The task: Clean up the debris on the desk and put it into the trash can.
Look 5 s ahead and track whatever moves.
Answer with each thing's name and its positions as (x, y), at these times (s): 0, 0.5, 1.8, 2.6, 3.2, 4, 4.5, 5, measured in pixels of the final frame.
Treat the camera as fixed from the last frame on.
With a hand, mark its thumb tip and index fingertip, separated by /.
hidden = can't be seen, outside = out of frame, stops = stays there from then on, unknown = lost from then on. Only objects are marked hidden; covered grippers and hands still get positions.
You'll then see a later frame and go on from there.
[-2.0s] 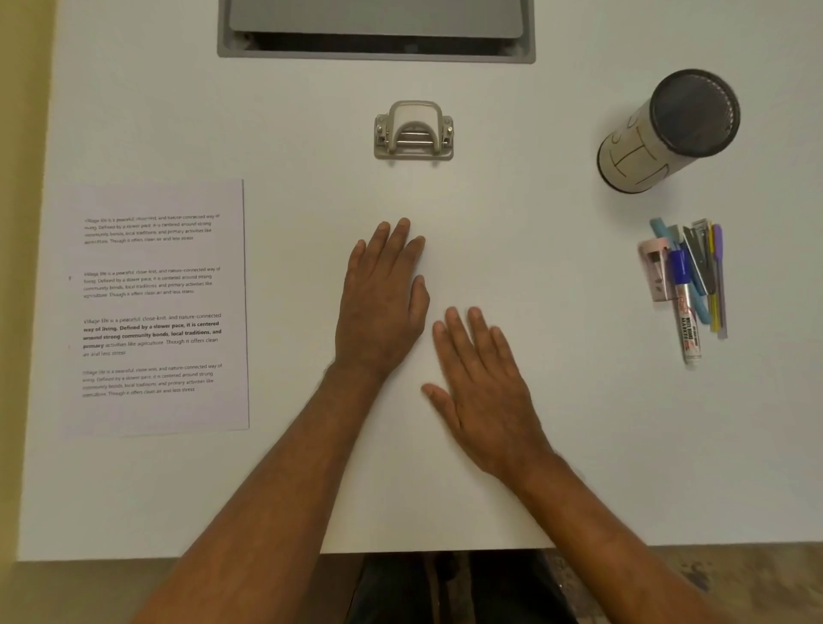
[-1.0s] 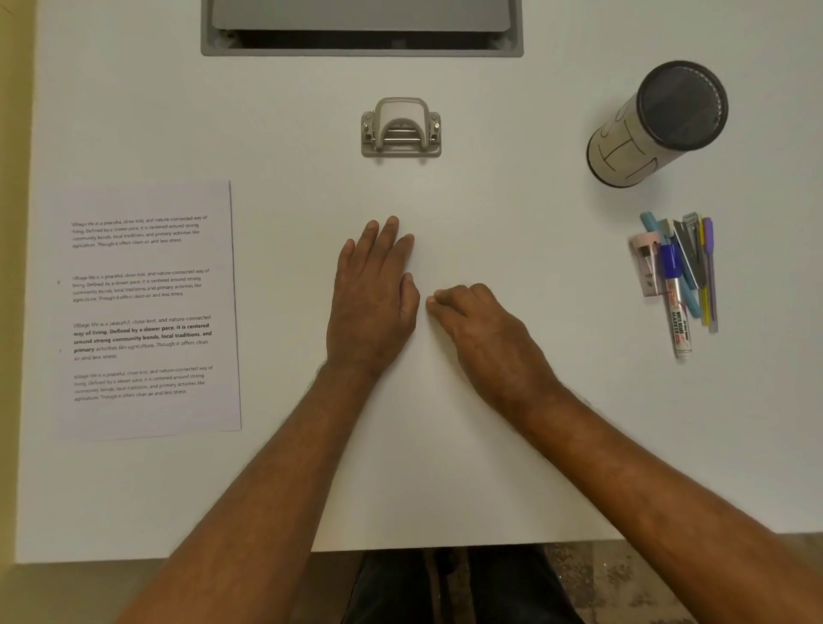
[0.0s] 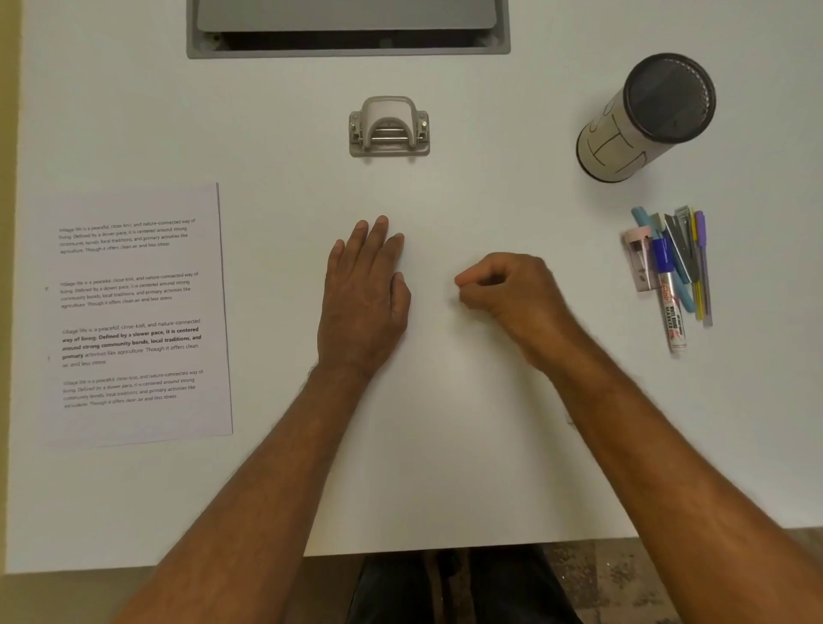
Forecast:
tiny paper scrap: (458, 283) (648, 103) hidden hidden hidden hidden hidden hidden
tiny paper scrap: hidden (446, 302) (446, 302) (446, 302) (445, 303) (645, 124) (680, 74) hidden
right hand: (464, 292)/(460, 283) (653, 120)/(659, 98) (669, 133)/(642, 95) (445, 314)/(455, 285) (457, 300)/(459, 303) (668, 126)/(655, 132) (702, 69)/(704, 61) (726, 89)/(701, 53)

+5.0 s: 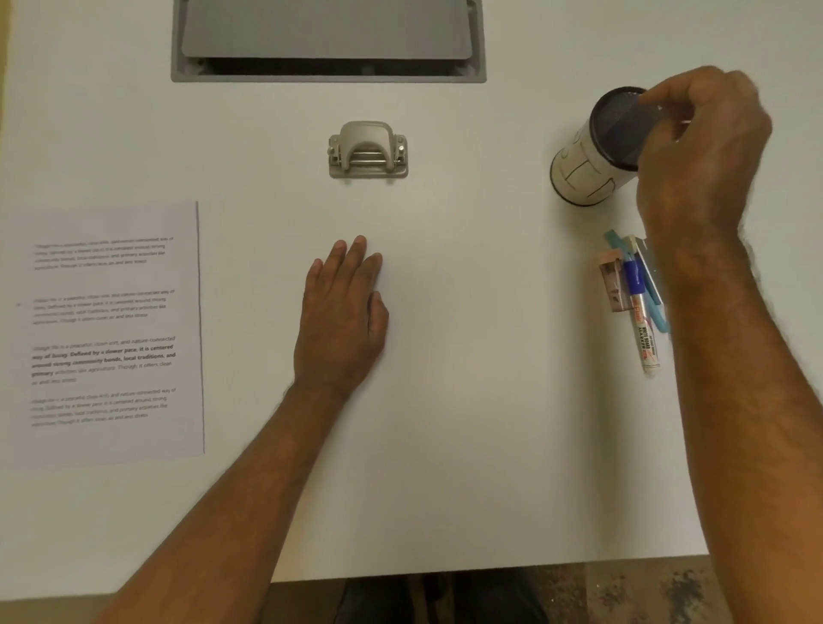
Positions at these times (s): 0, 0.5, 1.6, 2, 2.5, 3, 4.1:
right hand: (681, 123)/(657, 89) (455, 336)/(459, 304) (423, 321)/(419, 300) (417, 316)/(412, 310) (437, 310)/(428, 317) (497, 275)/(484, 277) (439, 329)/(419, 318)

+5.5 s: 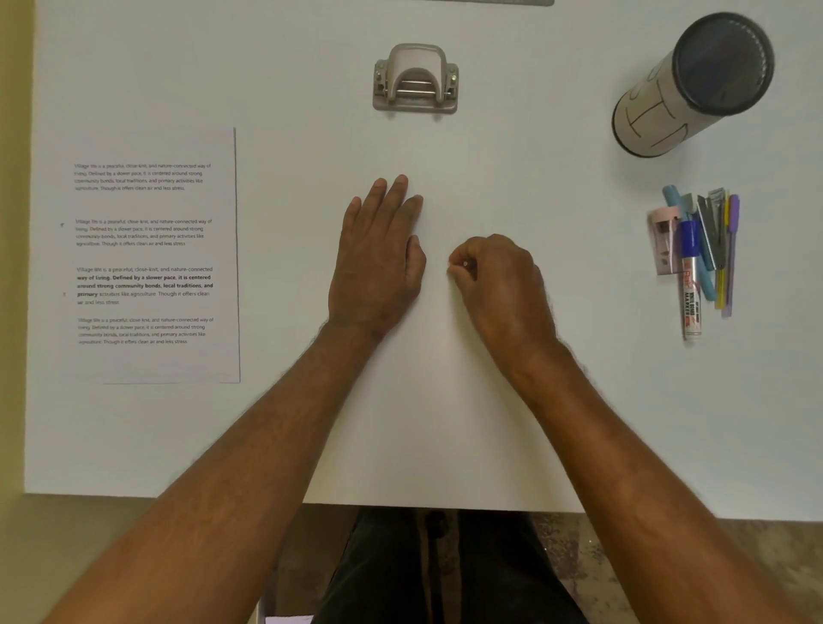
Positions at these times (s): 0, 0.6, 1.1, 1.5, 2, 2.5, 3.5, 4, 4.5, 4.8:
tiny paper scrap: (449, 266) (450, 267) (451, 268) (451, 269) (481, 251) (518, 229) hidden hidden hidden hidden
right hand: (458, 263)/(454, 265) (475, 278)/(456, 257) (498, 259)/(483, 258) (457, 267)/(454, 264) (463, 262)/(463, 268) (516, 234)/(521, 239) (775, 28)/(738, 18) (651, 129)/(631, 110) (438, 309)/(466, 259) (458, 290)/(465, 262)

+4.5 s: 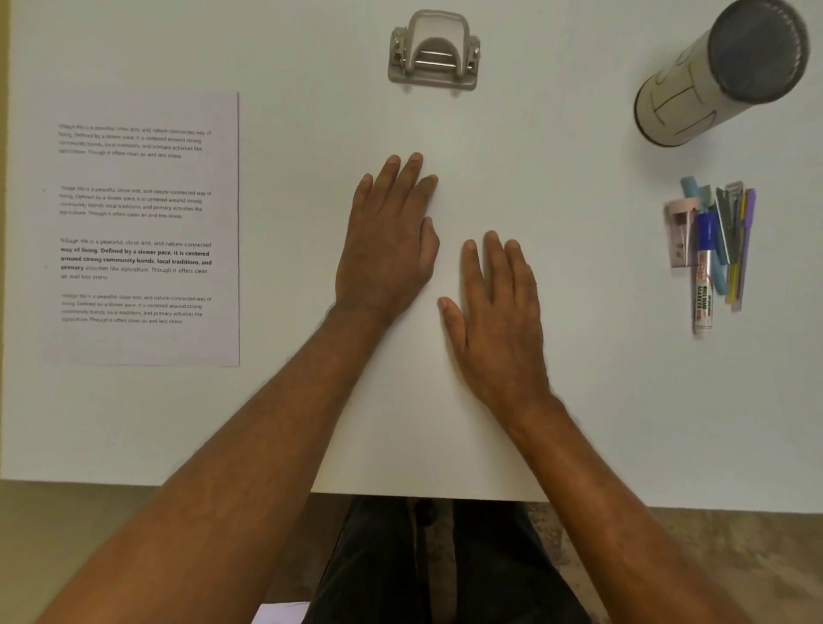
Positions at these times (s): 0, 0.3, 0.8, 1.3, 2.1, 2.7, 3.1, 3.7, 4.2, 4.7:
tiny paper scrap: hidden hidden (465, 256) (466, 257) (474, 256) (481, 255) (489, 254) (501, 251) (513, 249) (792, 36)
right hand: (450, 296)/(480, 245) (472, 276)/(478, 248) (482, 255)/(480, 258) (484, 251)/(487, 263) (521, 255)/(517, 250) (491, 255)/(484, 253) (498, 251)/(493, 258) (523, 255)/(525, 259) (521, 256)/(522, 243) (812, 41)/(796, 23)

